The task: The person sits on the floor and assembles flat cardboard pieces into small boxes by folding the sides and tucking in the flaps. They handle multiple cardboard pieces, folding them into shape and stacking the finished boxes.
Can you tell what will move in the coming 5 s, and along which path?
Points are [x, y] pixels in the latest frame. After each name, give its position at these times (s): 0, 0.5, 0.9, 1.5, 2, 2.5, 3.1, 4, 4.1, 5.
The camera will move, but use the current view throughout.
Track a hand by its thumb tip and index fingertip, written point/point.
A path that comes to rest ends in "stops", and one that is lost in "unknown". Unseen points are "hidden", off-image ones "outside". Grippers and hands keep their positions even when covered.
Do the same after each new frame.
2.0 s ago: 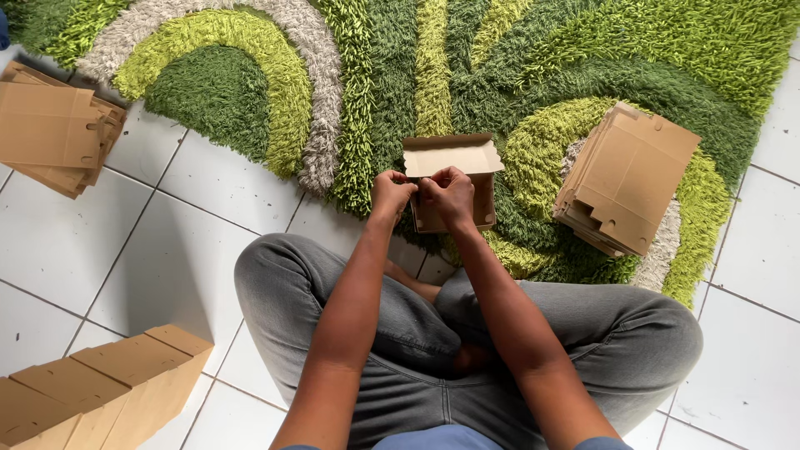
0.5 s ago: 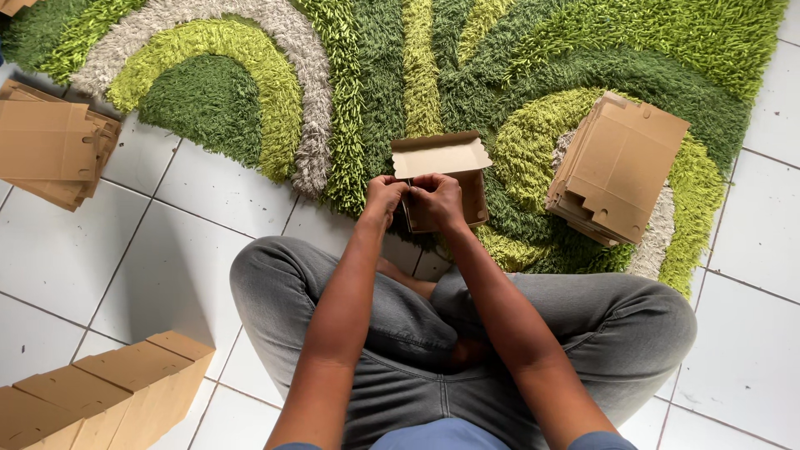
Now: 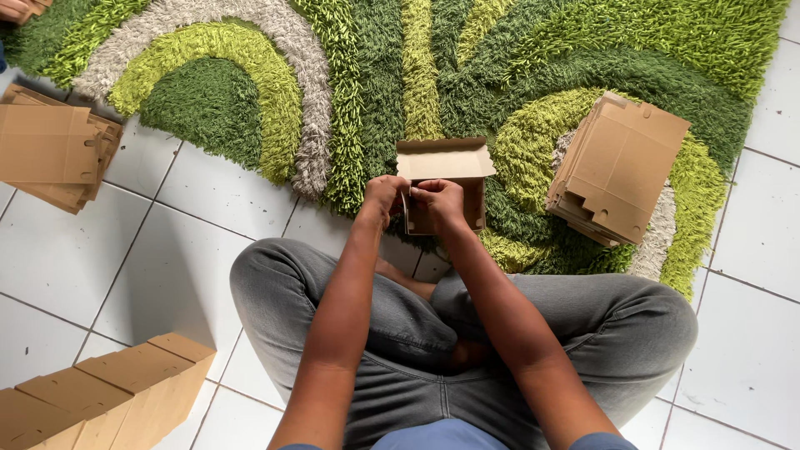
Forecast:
small brown cardboard box with lid: [444, 188] [447, 185] [446, 186] [450, 189] [453, 190] [455, 190] [456, 188] [452, 194] [453, 195] [454, 201]
left hand: [411, 183]/[407, 181] [417, 188]/[417, 181] [416, 188]/[417, 182] [412, 182]/[408, 193] [420, 196]/[418, 208] [427, 189]/[413, 198] [416, 165]/[415, 165] [418, 156]/[419, 158] [415, 158]/[417, 161] [419, 151]/[416, 151]
right hand: [408, 189]/[416, 185] [418, 188]/[433, 188] [418, 186]/[432, 186] [482, 186]/[501, 172] [487, 196]/[502, 177] [476, 187]/[486, 174] [500, 160]/[498, 158] [481, 157]/[481, 160] [479, 160]/[482, 155] [486, 151]/[486, 146]

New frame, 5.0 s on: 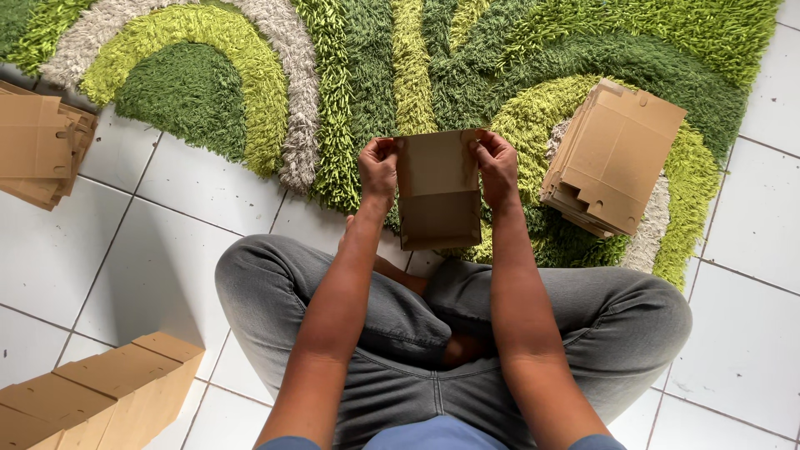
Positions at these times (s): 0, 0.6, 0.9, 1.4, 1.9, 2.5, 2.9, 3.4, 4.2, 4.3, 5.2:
small brown cardboard box with lid: [439, 191] [442, 190] [435, 189] [430, 178] [435, 178] [433, 188] [433, 188] [431, 194] [426, 187] [428, 186] [430, 174]
right hand: [470, 139]/[470, 135] [477, 135]/[473, 140] [467, 147]/[470, 143] [452, 172]/[457, 144] [462, 153]/[465, 138] [473, 142]/[474, 144] [483, 138]/[478, 144] [478, 141]/[475, 144] [465, 151]/[459, 151] [466, 148]/[460, 148] [464, 161]/[467, 144]

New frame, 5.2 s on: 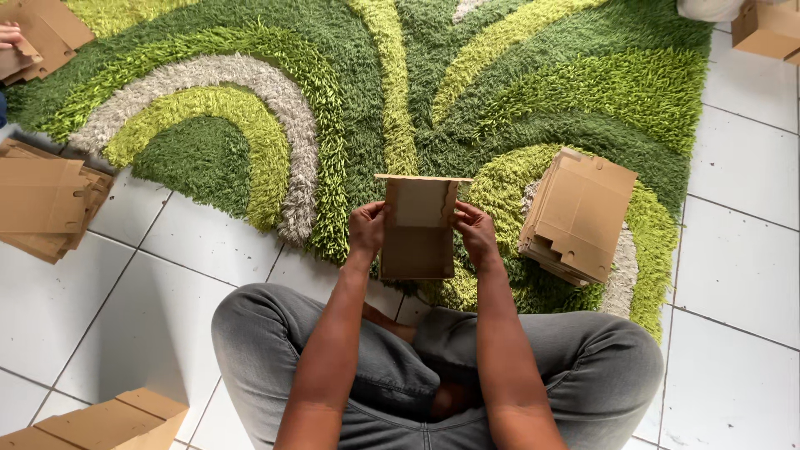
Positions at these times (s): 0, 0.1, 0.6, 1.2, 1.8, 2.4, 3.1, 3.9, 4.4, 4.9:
small brown cardboard box with lid: [419, 228] [419, 228] [423, 233] [433, 233] [434, 233] [434, 233] [437, 229] [429, 224] [424, 228] [422, 231]
left hand: [392, 204]/[397, 204] [391, 205]/[395, 204] [400, 200]/[390, 206] [391, 196]/[396, 183] [394, 192]/[391, 189] [407, 195]/[395, 191] [405, 184]/[399, 181] [400, 169]/[395, 169] [469, 179]/[464, 176] [466, 187]/[461, 194]
right hand: [449, 216]/[451, 201] [447, 217]/[454, 200] [437, 199]/[467, 172] [467, 190]/[469, 178] [469, 186]/[481, 178] [467, 190]/[473, 188] [471, 182]/[474, 180] [464, 195]/[471, 170] [467, 190]/[469, 181] [466, 190]/[465, 183]

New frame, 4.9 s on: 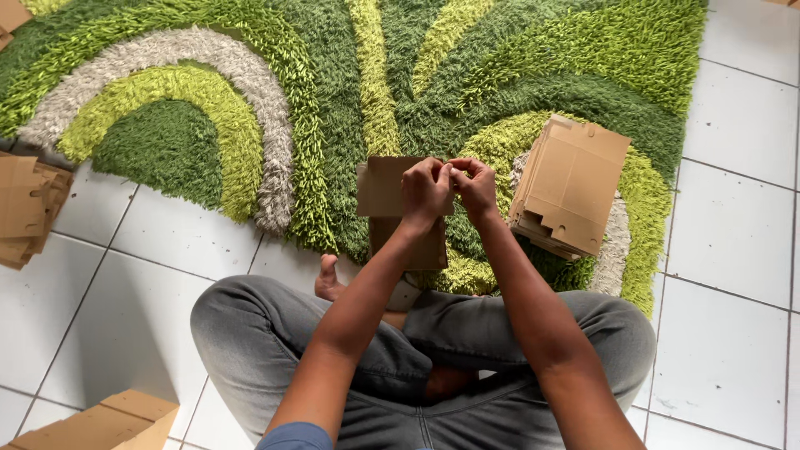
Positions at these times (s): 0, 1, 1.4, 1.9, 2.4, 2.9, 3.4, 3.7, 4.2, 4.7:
left hand: [448, 165]/[443, 173] [433, 169]/[434, 169] [434, 170]/[435, 170] [432, 173]/[434, 172] [434, 174]/[435, 170] [432, 178]/[438, 171] [434, 172]/[431, 167] [431, 172]/[432, 167] [425, 176]/[416, 164] [346, 184]/[335, 176]

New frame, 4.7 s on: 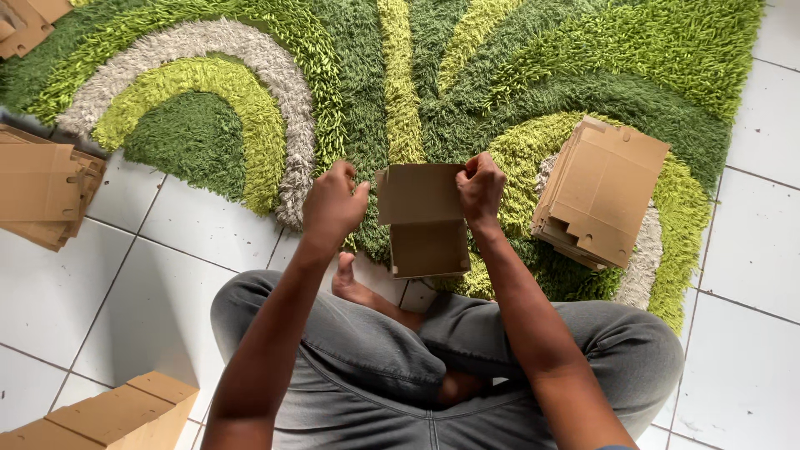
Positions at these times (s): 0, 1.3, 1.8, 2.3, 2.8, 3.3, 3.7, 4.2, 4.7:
left hand: [365, 186]/[354, 178] [389, 179]/[386, 162] [390, 181]/[385, 166] [392, 181]/[392, 169] [393, 183]/[393, 170] [392, 186]/[392, 175] [391, 189]/[391, 180] [386, 185]/[392, 178] [393, 184]/[395, 178]
right hand: [464, 174]/[468, 171] [398, 179]/[403, 174] [399, 179]/[406, 176] [397, 181]/[404, 177] [397, 180]/[403, 178] [398, 184]/[403, 178] [394, 187]/[404, 179] [390, 187]/[401, 182] [396, 184]/[407, 186]

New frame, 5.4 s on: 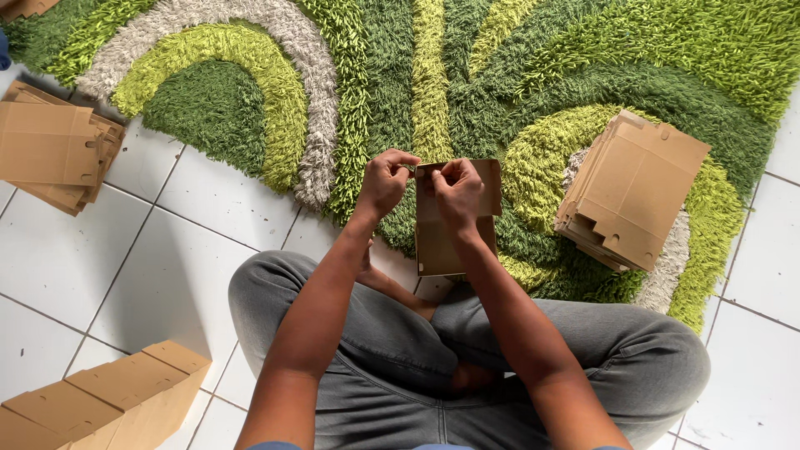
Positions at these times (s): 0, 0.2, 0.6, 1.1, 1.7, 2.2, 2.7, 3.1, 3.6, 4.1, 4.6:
small brown cardboard box with lid: [456, 217] [454, 217] [454, 217] [450, 218] [445, 212] [446, 209] [444, 194] [445, 190] [445, 196] [449, 203] [441, 182]
left hand: [402, 169]/[421, 163] [401, 173]/[420, 165] [417, 176]/[416, 166] [402, 173]/[399, 190] [398, 171]/[399, 179] [412, 199]/[406, 195] [403, 194]/[407, 181] [404, 184]/[409, 177] [407, 184]/[414, 177] [421, 187]/[407, 176] [414, 189]/[405, 196]
right hand: [432, 173]/[438, 176] [464, 162]/[466, 166] [494, 176]/[487, 161] [489, 176]/[477, 160] [484, 164]/[479, 153] [477, 183]/[480, 156] [473, 184]/[472, 163] [470, 178]/[469, 153] [478, 185]/[474, 161] [492, 184]/[484, 168] [475, 188]/[484, 178]

